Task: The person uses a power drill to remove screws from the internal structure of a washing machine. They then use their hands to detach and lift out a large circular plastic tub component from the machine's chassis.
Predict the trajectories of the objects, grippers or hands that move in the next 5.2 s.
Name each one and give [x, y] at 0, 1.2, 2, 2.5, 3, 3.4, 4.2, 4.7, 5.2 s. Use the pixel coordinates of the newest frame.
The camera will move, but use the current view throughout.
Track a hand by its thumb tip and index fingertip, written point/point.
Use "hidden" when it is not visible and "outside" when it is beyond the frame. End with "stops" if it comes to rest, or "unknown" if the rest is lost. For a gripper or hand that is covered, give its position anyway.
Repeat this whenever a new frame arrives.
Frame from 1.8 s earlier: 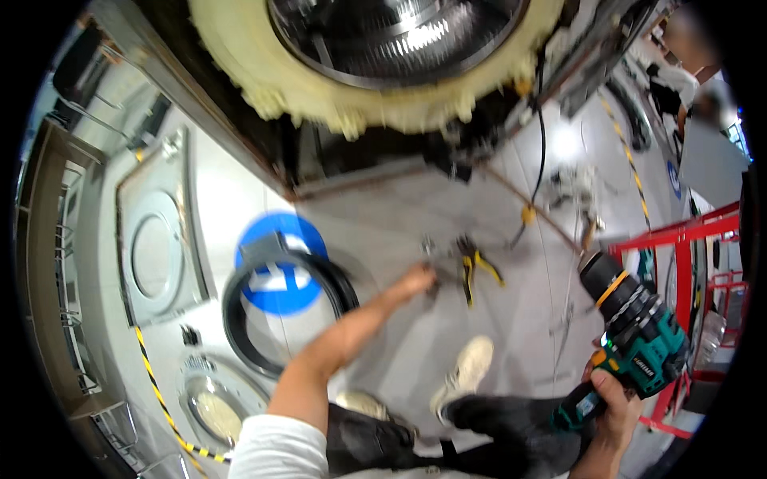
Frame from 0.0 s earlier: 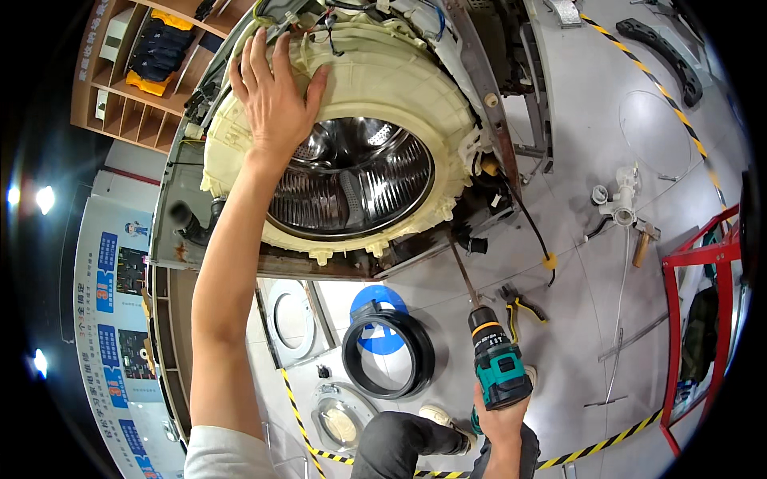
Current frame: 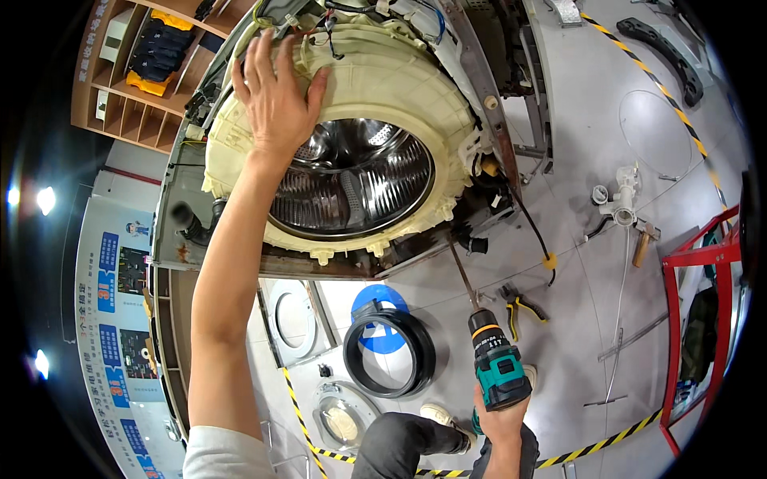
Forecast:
teal cordless drill with long socket bit: [496, 358] [531, 305] [556, 384] [431, 313] [417, 273] [427, 241] [466, 263] [471, 277] [476, 272]
large cream circular plastic tub: [342, 144] [342, 144] [342, 144] [342, 144] [342, 144] [342, 144] [329, 141] stops
left hand: [328, 70]/[294, 38] [301, 89]/[271, 52] [344, 51]/[327, 31] [305, 25]/[301, 25] [306, 28]/[304, 26] [267, 116]/[265, 115] [306, 147]/[324, 138] stops
right hand: [477, 392]/[491, 375] [432, 354]/[452, 312] [458, 423]/[480, 382] [354, 339]/[362, 313] [335, 295]/[361, 256] [337, 290]/[357, 241] [377, 300]/[404, 264] [370, 321]/[429, 263] [372, 322]/[441, 255]

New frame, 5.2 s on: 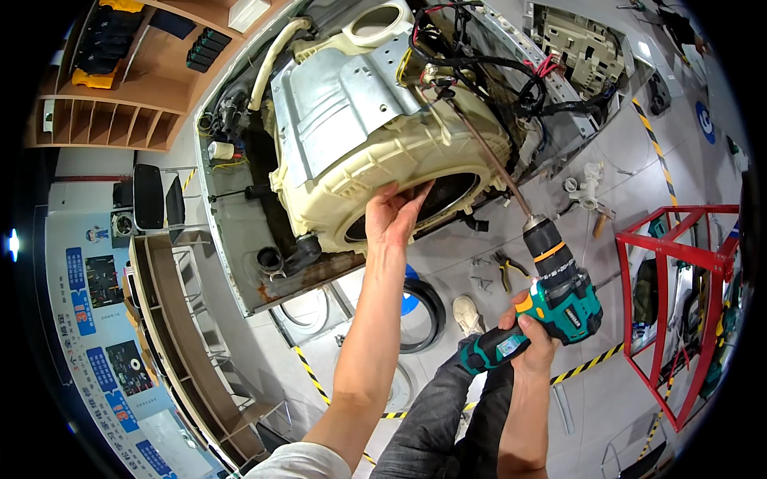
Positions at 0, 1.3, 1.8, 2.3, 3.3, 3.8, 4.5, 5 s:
teal cordless drill with long socket bit: [558, 291] [564, 291] [562, 292] [560, 292] [562, 286] [574, 311] [573, 378] [578, 381]
left hand: [395, 182]/[394, 164] [395, 180]/[395, 161] [394, 179]/[394, 162] [394, 179]/[394, 162] [395, 180]/[397, 164] [432, 200]/[440, 213] [420, 103]/[419, 92] [420, 99]/[415, 95]
right hand: [521, 318]/[534, 279] [531, 318]/[539, 279] [526, 319]/[536, 280] [526, 319]/[535, 280] [532, 317]/[534, 280] [544, 337]/[548, 299] [546, 400]/[555, 370] [553, 403]/[560, 375]

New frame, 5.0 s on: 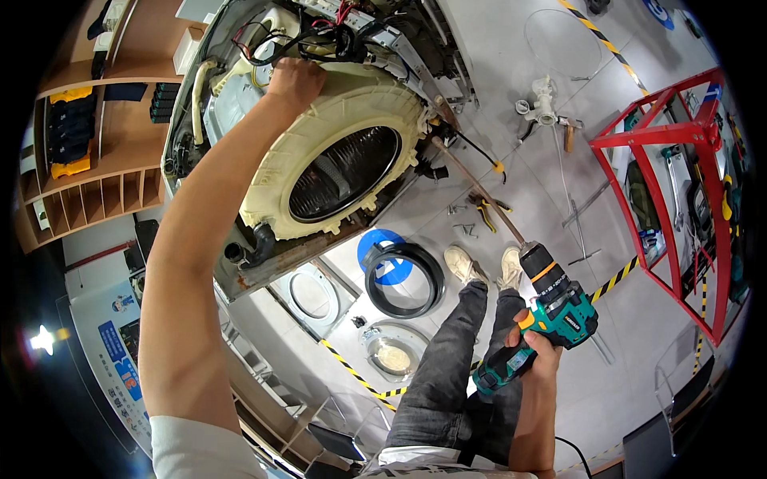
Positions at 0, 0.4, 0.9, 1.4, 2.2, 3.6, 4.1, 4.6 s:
teal cordless drill with long socket bit: [556, 305] [503, 264] [443, 228] [425, 226] [568, 277] [563, 240] [555, 231] hidden
left hand: [311, 83]/[308, 82] [309, 83]/[310, 77] [308, 81]/[316, 73] [319, 88]/[325, 81] [441, 245]/[439, 248] [375, 141]/[361, 130] [395, 118]/[379, 104] [399, 112]/[382, 101]
right hand: [529, 336]/[534, 302] [476, 292]/[476, 278] [408, 256]/[407, 244] [395, 258]/[393, 243] [553, 299]/[550, 291] [556, 250]/[556, 250] [542, 199]/[542, 199] [442, 143]/[437, 126]

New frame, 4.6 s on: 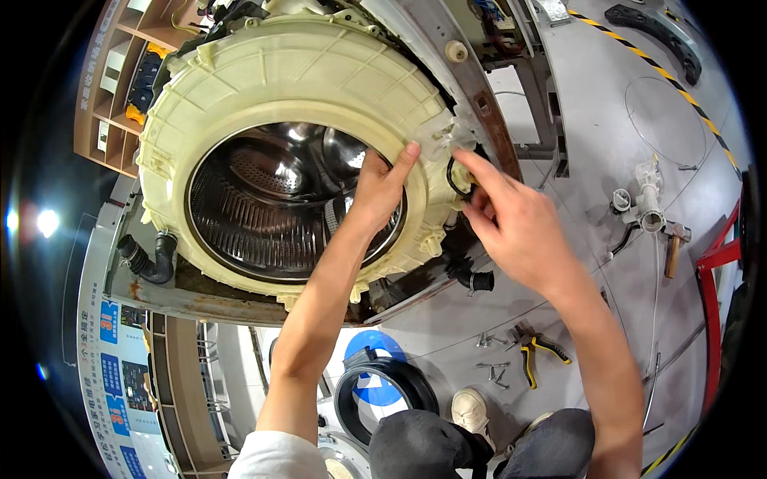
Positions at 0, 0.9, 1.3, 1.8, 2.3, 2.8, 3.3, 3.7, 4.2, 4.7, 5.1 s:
large cream circular plastic tub: [300, 168] [313, 169] [321, 179] [320, 173] [315, 178] [302, 191] [312, 183] [312, 179] [301, 173] [292, 174] [292, 174]
translucent white plastic part: [446, 137] [493, 146] [455, 103] [452, 102] [452, 86] hidden hidden hidden [444, 125] hidden hidden
left hand: [413, 141]/[400, 128] [409, 153]/[400, 130] [387, 136]/[379, 121] [391, 142]/[387, 126] [367, 134]/[361, 122] [353, 123]/[351, 116] [381, 116]/[369, 110] [384, 116]/[377, 107] [415, 138]/[400, 131] [234, 198]/[266, 195] [185, 253]/[202, 252]
right hand: [473, 207]/[466, 166] [492, 166]/[496, 145] [495, 160]/[498, 138] [490, 166]/[492, 146] [486, 161]/[487, 142] [477, 175]/[477, 157] [486, 197]/[485, 178] [515, 231]/[511, 214] [491, 178]/[502, 175] [333, 187]/[360, 193] [318, 127]/[342, 139]

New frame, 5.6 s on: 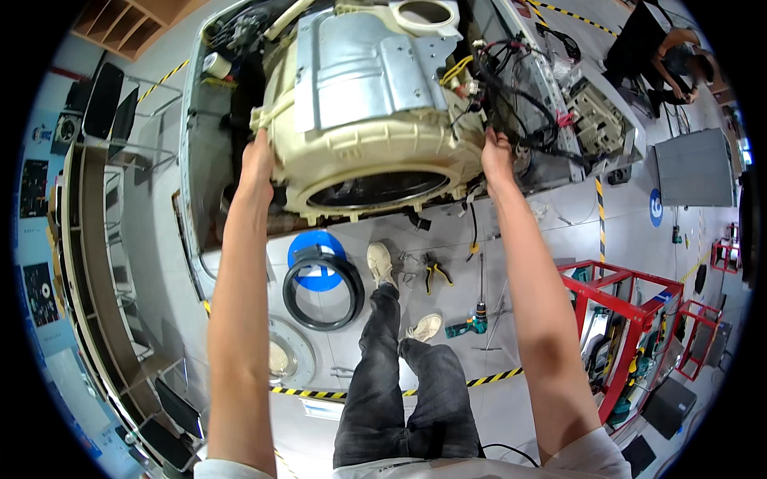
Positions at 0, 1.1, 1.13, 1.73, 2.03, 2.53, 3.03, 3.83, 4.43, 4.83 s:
large cream circular plastic tub: [378, 153] [367, 161] [367, 161] [367, 161] [367, 161] [381, 162] [365, 175] [377, 164] [383, 165] [389, 163]
left hand: [262, 128]/[275, 136] [264, 141]/[261, 152] [268, 140]/[259, 147] [299, 116]/[304, 129] [284, 103]/[294, 116] [283, 117]/[284, 106] [333, 145]/[295, 123] [323, 158]/[304, 135] [333, 163]/[301, 142] [328, 164]/[297, 141]
right hand: [489, 128]/[491, 134] [488, 141]/[480, 145] [487, 142]/[480, 144] [436, 120]/[442, 120] [442, 132]/[452, 113] [439, 135]/[454, 114] [439, 139]/[464, 112] [440, 155]/[479, 125] [439, 159]/[479, 127] [435, 161]/[475, 127]

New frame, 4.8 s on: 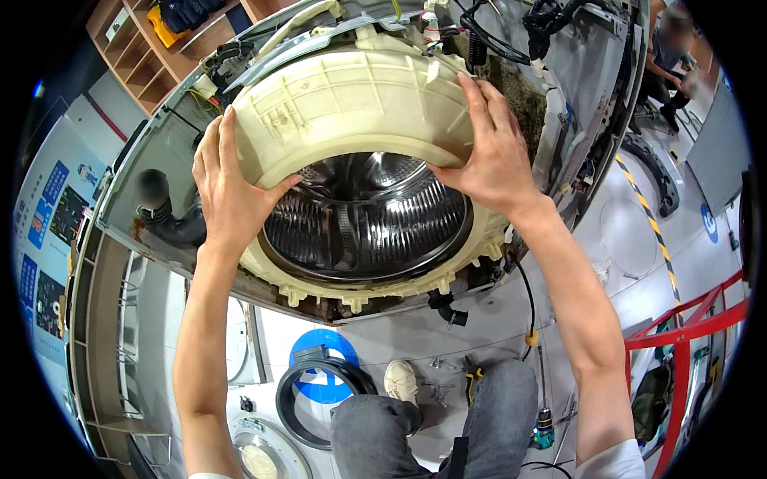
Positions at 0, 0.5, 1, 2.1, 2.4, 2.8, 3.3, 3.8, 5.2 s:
large cream circular plastic tub: [366, 168] [369, 168] [365, 171] [362, 168] [370, 161] [366, 168] [352, 171] [372, 163] [349, 176]
left hand: [289, 178]/[229, 107] [287, 177]/[227, 108] [294, 183]/[235, 116] [291, 182]/[234, 108] [288, 177]/[230, 103] [277, 175]/[238, 113] [283, 178]/[235, 117] [278, 176]/[227, 116] [274, 266]/[273, 261]
right hand: [436, 165]/[464, 75] [435, 161]/[462, 76] [435, 170]/[463, 83] [434, 170]/[458, 81] [441, 162]/[458, 80] [451, 162]/[463, 82] [445, 164]/[456, 83] [445, 161]/[456, 88] [456, 159]/[471, 83]

